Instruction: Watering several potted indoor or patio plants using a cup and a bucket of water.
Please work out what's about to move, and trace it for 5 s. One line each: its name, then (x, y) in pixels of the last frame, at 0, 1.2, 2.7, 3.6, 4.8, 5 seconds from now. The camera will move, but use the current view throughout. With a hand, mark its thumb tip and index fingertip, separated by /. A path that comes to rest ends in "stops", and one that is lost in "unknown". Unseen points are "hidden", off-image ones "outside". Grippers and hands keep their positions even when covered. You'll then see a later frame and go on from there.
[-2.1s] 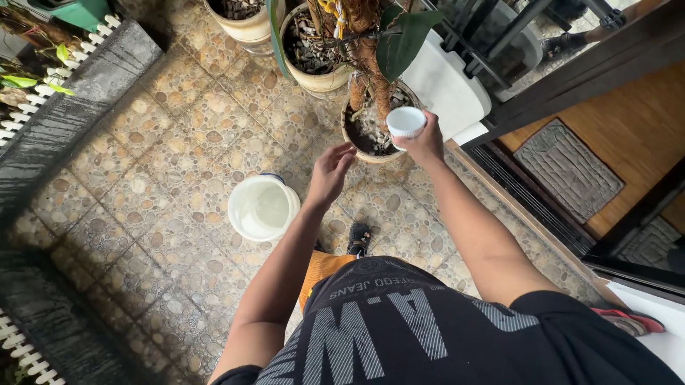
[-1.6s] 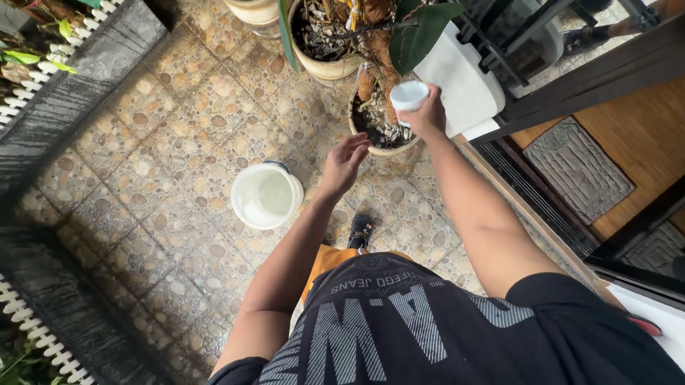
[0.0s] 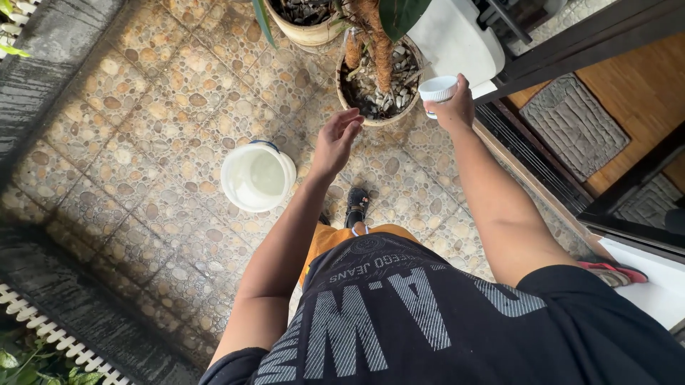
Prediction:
small white plastic cup: (438, 92) (429, 85) (247, 188) (241, 166) (219, 69) (240, 15)
left hand: (357, 121)/(356, 110) (340, 137)/(341, 125) (213, 206)/(214, 201) (209, 186)/(207, 181) (120, 79)/(127, 67) (123, 30)/(130, 17)
right hand: (424, 104)/(462, 72) (420, 105)/(448, 62) (240, 193)/(253, 174) (241, 175)/(245, 158) (212, 86)/(232, 52) (226, 34)/(257, 0)

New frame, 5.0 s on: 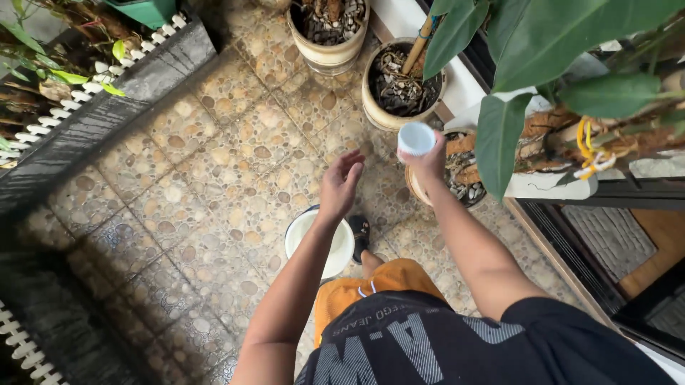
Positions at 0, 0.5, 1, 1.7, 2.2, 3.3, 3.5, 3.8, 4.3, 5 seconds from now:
small white plastic cup: (416, 140) (447, 75) (442, 95) (438, 91) (437, 97) (334, 234) (326, 248) (324, 249) (321, 244) (289, 234)
white bucket with blue handle: (319, 243) (319, 243) (319, 243) (319, 243) (319, 243) (319, 243) (319, 243) (319, 243) (321, 239) (295, 245)
left hand: (359, 164)/(358, 149) (397, 96)/(395, 86) (405, 88)/(403, 77) (394, 95)/(392, 85) (390, 98)/(387, 89) (290, 268)/(288, 264) (290, 274)/(288, 271) (304, 269)/(294, 269) (298, 262)/(304, 262) (278, 262)/(281, 269)
right hand: (399, 153)/(434, 131) (426, 76)/(464, 61) (427, 97)/(461, 81) (435, 77)/(461, 72) (427, 83)/(451, 82) (325, 241)/(344, 224) (321, 259)/(336, 237) (318, 256)/(331, 236) (317, 248)/(326, 230) (290, 244)/(291, 223)

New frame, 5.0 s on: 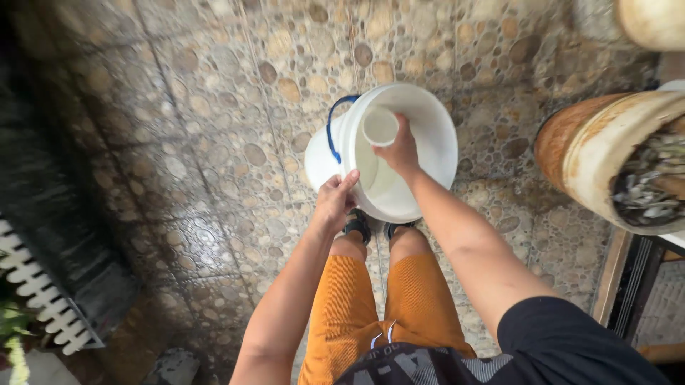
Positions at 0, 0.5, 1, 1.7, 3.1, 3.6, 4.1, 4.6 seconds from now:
small white plastic cup: (380, 127) (446, 45) hidden hidden hidden hidden hidden hidden
white bucket with blue handle: (386, 153) (377, 94) hidden hidden hidden hidden hidden hidden
left hand: (355, 172)/(352, 183) (270, 154)/(289, 173) unknown
right hand: (372, 144)/(395, 111) (410, 118)/outside unknown

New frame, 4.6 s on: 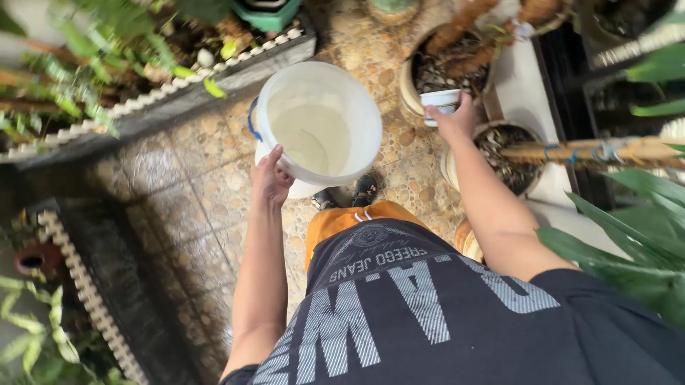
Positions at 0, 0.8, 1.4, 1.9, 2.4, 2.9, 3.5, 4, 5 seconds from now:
small white plastic cup: (440, 105) (232, 196) (148, 200) (142, 150) (182, 44) (189, 30) (194, 35) (150, 39) (54, 86)
white bucket with blue handle: (317, 127) (179, 193) (117, 207) (133, 179) (133, 136) (107, 119) (86, 151) (60, 181) outside
left hand: (279, 147)/(279, 151) (142, 216)/(153, 225) (85, 241)/(103, 241) (96, 210)/(121, 203) (102, 177)/(123, 177) (84, 161)/(103, 157) (65, 197)/(86, 191) (36, 222)/(58, 219) outside
right hand: (427, 110)/(459, 93) (232, 208)/(236, 175) (161, 214)/(146, 179) (152, 172)/(145, 130) (182, 63)/(190, 23) (177, 30)/outside (184, 45)/(188, 14) (141, 51)/(155, 21) (43, 91)/(51, 70)

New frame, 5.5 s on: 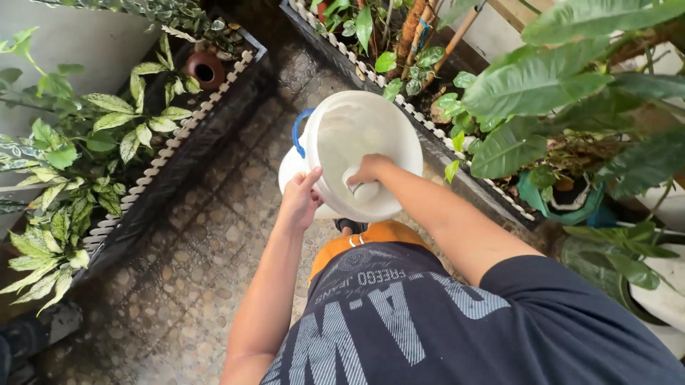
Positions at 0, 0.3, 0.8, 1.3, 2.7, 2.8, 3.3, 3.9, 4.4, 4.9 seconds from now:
small white plastic cup: (358, 182) (355, 175) (349, 134) (386, 93) (419, 81) (414, 66) (410, 50) (372, 54) outside (237, 76)
white bucket with blue handle: (359, 156) (370, 155) (362, 139) (334, 116) (271, 96) (269, 96) (243, 100) (219, 98) (208, 80) (214, 61)
left hand: (317, 168)/(317, 175) (327, 167)/(327, 174) (321, 149)/(319, 158) (294, 114)/(296, 119) (228, 104)/(237, 108) (226, 106)/(234, 110) (202, 112)/(212, 114) (181, 110)/(191, 110) (175, 98)/(184, 101) (184, 80)/(192, 89)
right hand: (349, 187)/(367, 172) (353, 182)/(372, 151) (348, 151)/(365, 118) (371, 111)/(408, 87) (406, 83)/(438, 75) (401, 67)/(433, 58) (397, 50)/(430, 45) (358, 52)/(389, 44) outside (231, 84)/(248, 64)

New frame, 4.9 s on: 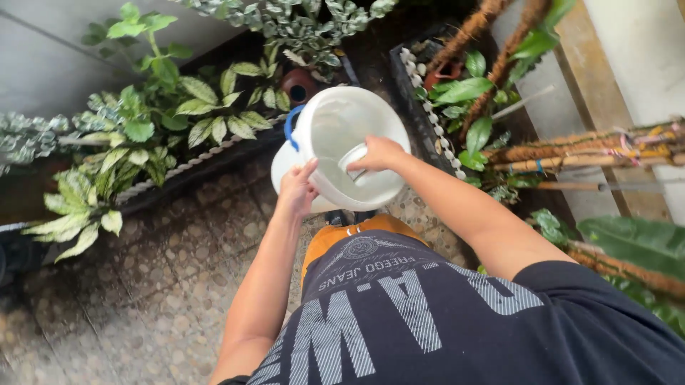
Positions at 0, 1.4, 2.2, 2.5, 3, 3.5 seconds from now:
small white plastic cup: (356, 160) (416, 118) (491, 89) (492, 108) (478, 69) (473, 67)
white bucket with blue handle: (347, 150) (365, 135) (344, 131) (332, 135) (322, 139) (310, 144)
left hand: (314, 160)/(314, 164) (329, 137)/(326, 143) (306, 137)/(309, 139) (294, 142)/(297, 144) (284, 152)/(288, 152) (274, 165)/(280, 165)
right hand: (350, 171)/(368, 149) (399, 138)/(435, 110) (480, 89)/(511, 88) (480, 107)/(513, 105) (466, 66)/(496, 67) (463, 69)/(492, 62)

